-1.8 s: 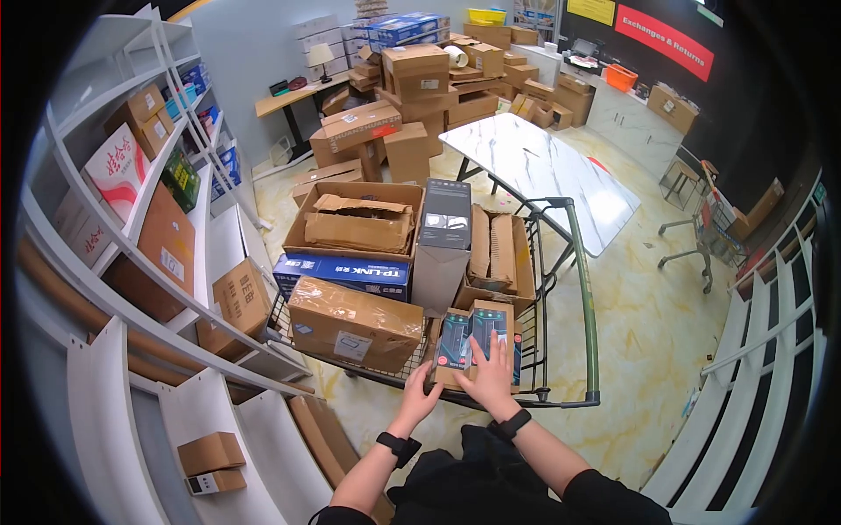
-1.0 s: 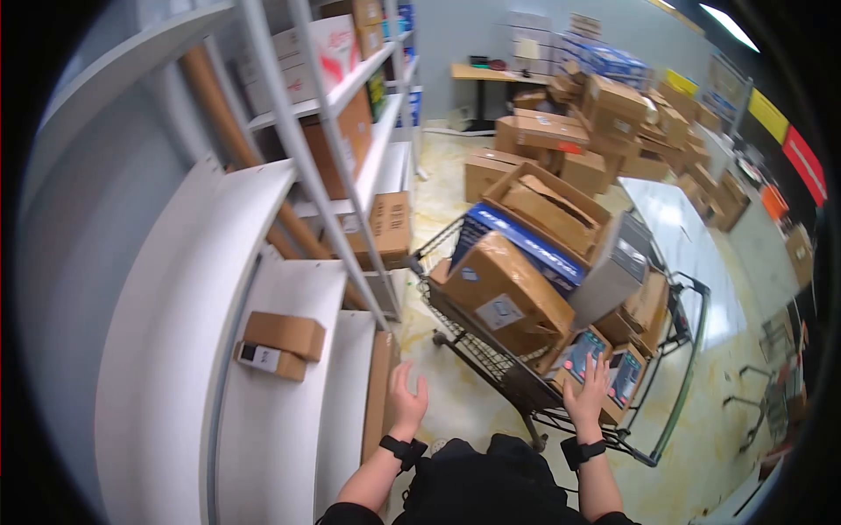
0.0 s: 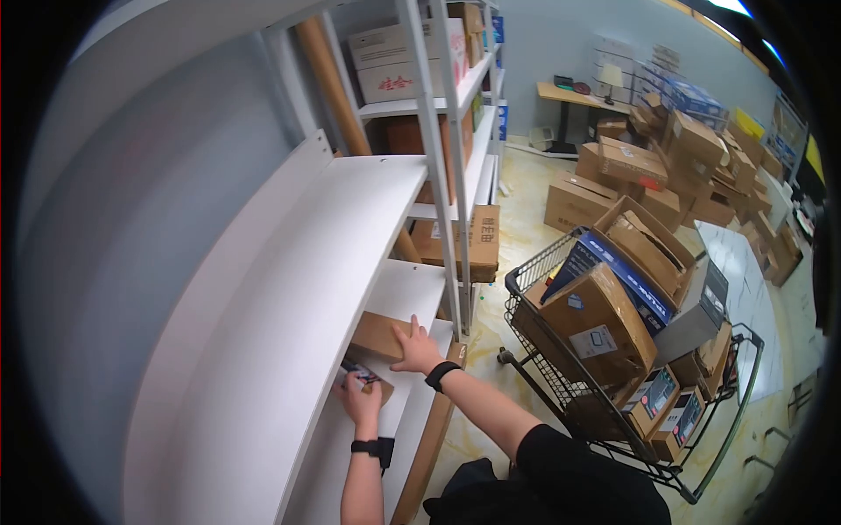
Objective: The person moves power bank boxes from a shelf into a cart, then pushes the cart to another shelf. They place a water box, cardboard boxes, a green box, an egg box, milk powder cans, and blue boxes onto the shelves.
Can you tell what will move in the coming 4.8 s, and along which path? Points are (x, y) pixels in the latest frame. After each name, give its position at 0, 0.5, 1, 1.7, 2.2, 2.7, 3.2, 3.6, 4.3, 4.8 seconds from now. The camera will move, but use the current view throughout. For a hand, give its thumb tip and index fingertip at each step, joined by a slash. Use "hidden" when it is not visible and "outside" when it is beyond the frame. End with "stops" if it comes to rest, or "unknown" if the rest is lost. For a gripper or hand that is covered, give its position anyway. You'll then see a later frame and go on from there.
printed power bank box: (364, 382) (474, 398) (683, 387) (688, 359) (680, 376) (672, 370) (676, 352) (660, 366) (647, 378) (647, 378)
small plain brown box: (382, 335) (493, 349) (687, 416) (688, 395) (688, 395) (686, 396) (686, 396) (682, 395) (679, 393) (675, 399)
left hand: (375, 384)/(357, 373) (472, 450)/(452, 424) (653, 429)/(663, 392) (660, 388)/(680, 377) (660, 413)/(674, 394) (658, 405)/(671, 388) (663, 387)/(678, 368) (649, 396)/(656, 380) (613, 421)/(629, 400) (598, 427)/(618, 407)
right hand: (396, 368)/(396, 324) (511, 396)/(526, 356) (660, 442)/(682, 445) (654, 420)/(679, 423) (654, 419)/(679, 422) (650, 419)/(679, 421) (653, 418)/(679, 422) (650, 423)/(678, 423) (643, 425)/(673, 419) (682, 458)/(705, 453)

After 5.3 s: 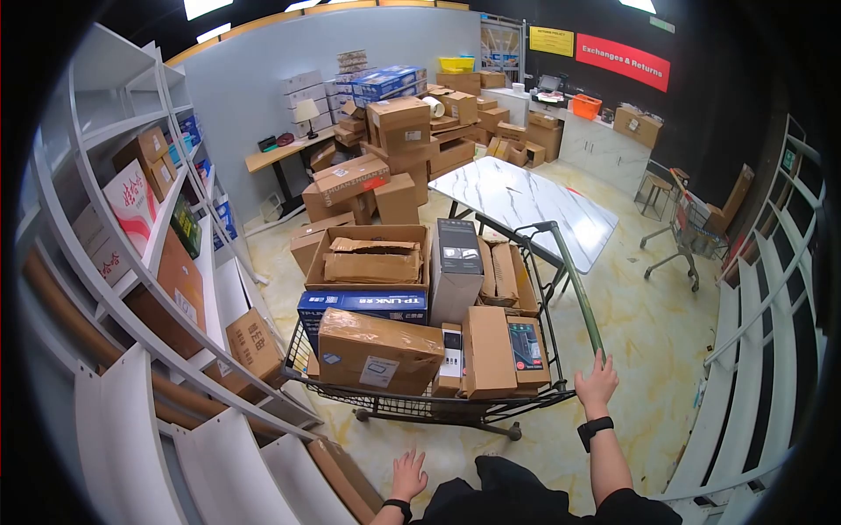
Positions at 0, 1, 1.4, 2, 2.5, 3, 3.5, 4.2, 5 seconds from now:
shopping cart with green handle: (434, 322) (440, 328) (446, 333) (466, 356) (517, 384) (571, 405) (617, 409) (659, 396) (690, 370)
left hand: (424, 474)/(423, 454) (485, 494)/(475, 488) (470, 460)/(452, 450) (424, 435)/(421, 427) (466, 459)/(466, 454) (511, 475)/(509, 470) (565, 469)/(555, 461) (611, 425)/(602, 413) (504, 496)/(491, 488)
right hand: (581, 375)/(603, 350) (595, 373)/(598, 343) (598, 394)/(604, 363) (610, 464)/(625, 433) (639, 505)/(657, 477) outside/(675, 513) outside outside (678, 474)/(695, 470)

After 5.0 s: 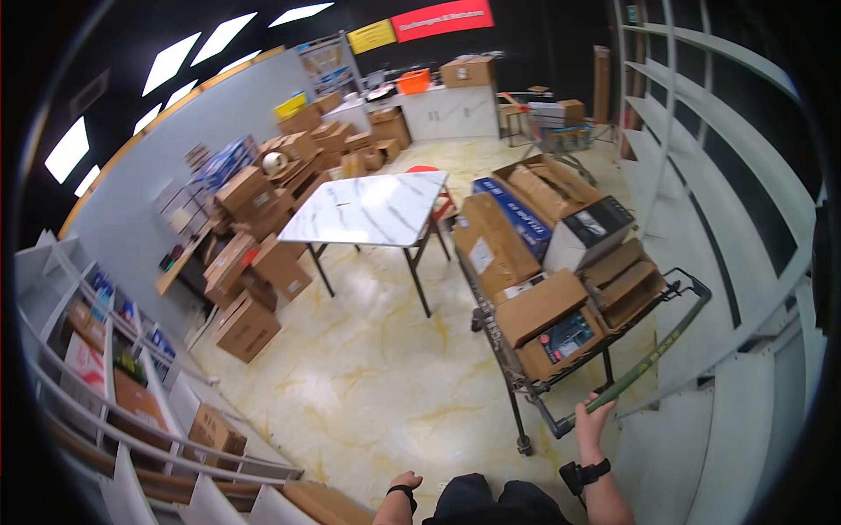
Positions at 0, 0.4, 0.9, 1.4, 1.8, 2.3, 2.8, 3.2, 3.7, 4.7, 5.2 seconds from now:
shopping cart with green handle: (559, 282) (552, 256) (535, 253) (520, 240) (520, 240) hidden hidden hidden hidden hidden hidden
white and red Wahaha water box: (83, 365) (83, 365) (83, 365) (83, 365) (83, 365) (83, 365) (83, 365) (83, 365) (83, 365) (85, 357) (96, 353)
left hand: (422, 477)/(412, 473) (393, 513)/(388, 511) (355, 521)/(353, 519) (353, 471)/(353, 473) (338, 428)/(338, 430) unknown
right hand: (581, 406)/(611, 391) (556, 353)/(578, 352) (524, 320)/(543, 337) (517, 305)/(544, 317) (443, 308)/(451, 311) unknown

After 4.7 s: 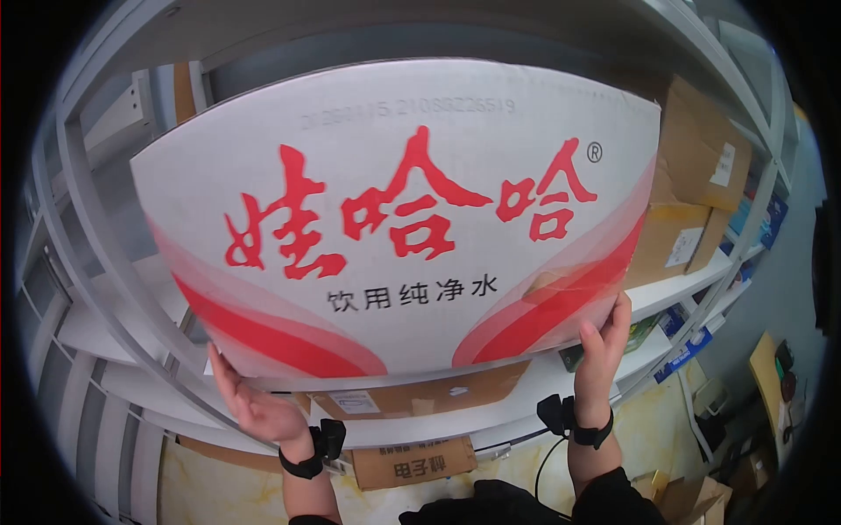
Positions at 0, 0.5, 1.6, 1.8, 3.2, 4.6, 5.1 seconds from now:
white and red Wahaha water box: (401, 230) (471, 304) hidden hidden hidden hidden hidden
left hand: (237, 394)/(213, 340) (267, 390)/(266, 336) unknown
right hand: (582, 320)/(597, 284) (592, 474)/(642, 372) unknown

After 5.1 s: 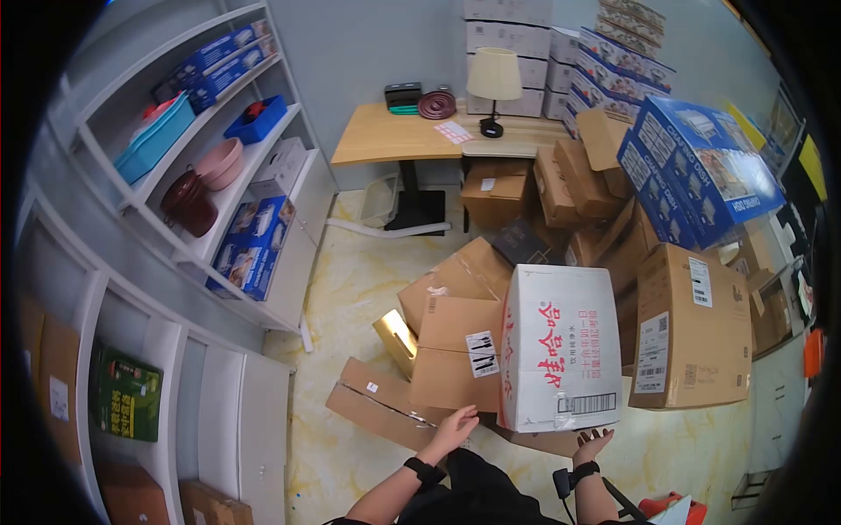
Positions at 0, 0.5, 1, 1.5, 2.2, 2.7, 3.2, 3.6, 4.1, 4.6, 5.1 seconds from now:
large orange-brown cardboard box: hidden outside outside outside outside outside (239, 503) (315, 481) (369, 400) (447, 374) (449, 350)
left hand: (475, 421)/(473, 407) outside/(315, 522) outside outside unknown
right hand: (612, 430)/(604, 427) (455, 455)/(458, 452) (276, 511)/(282, 508) (157, 495)/(153, 489) (150, 503)/(145, 491) (191, 510)/(190, 511) outside (410, 516)/(411, 510) (391, 485)/(406, 486) (405, 450)/(422, 452) (428, 428)/(450, 431)

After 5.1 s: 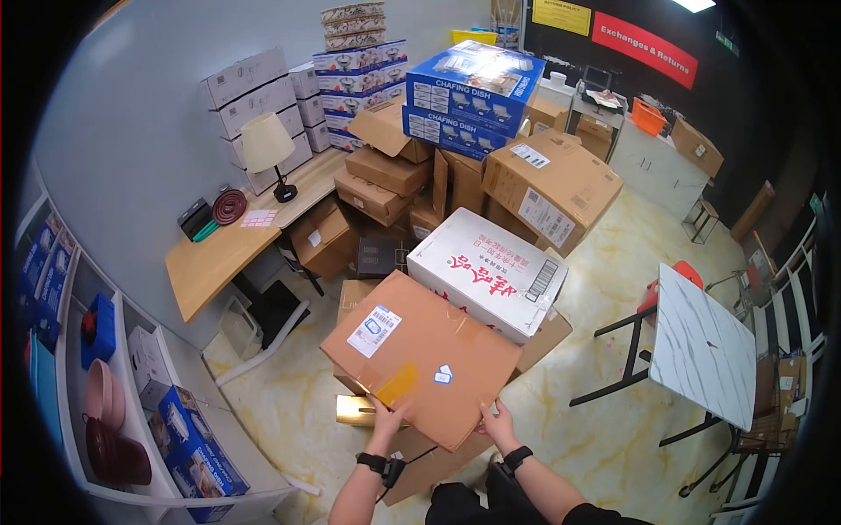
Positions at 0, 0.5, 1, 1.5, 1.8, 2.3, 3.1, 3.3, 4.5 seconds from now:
left hand: (405, 399)/(367, 387) (440, 438)/(414, 424) outside outside unknown
right hand: (482, 406)/(493, 394) (475, 439)/(478, 430) (487, 512)/(487, 507) outside outside unknown

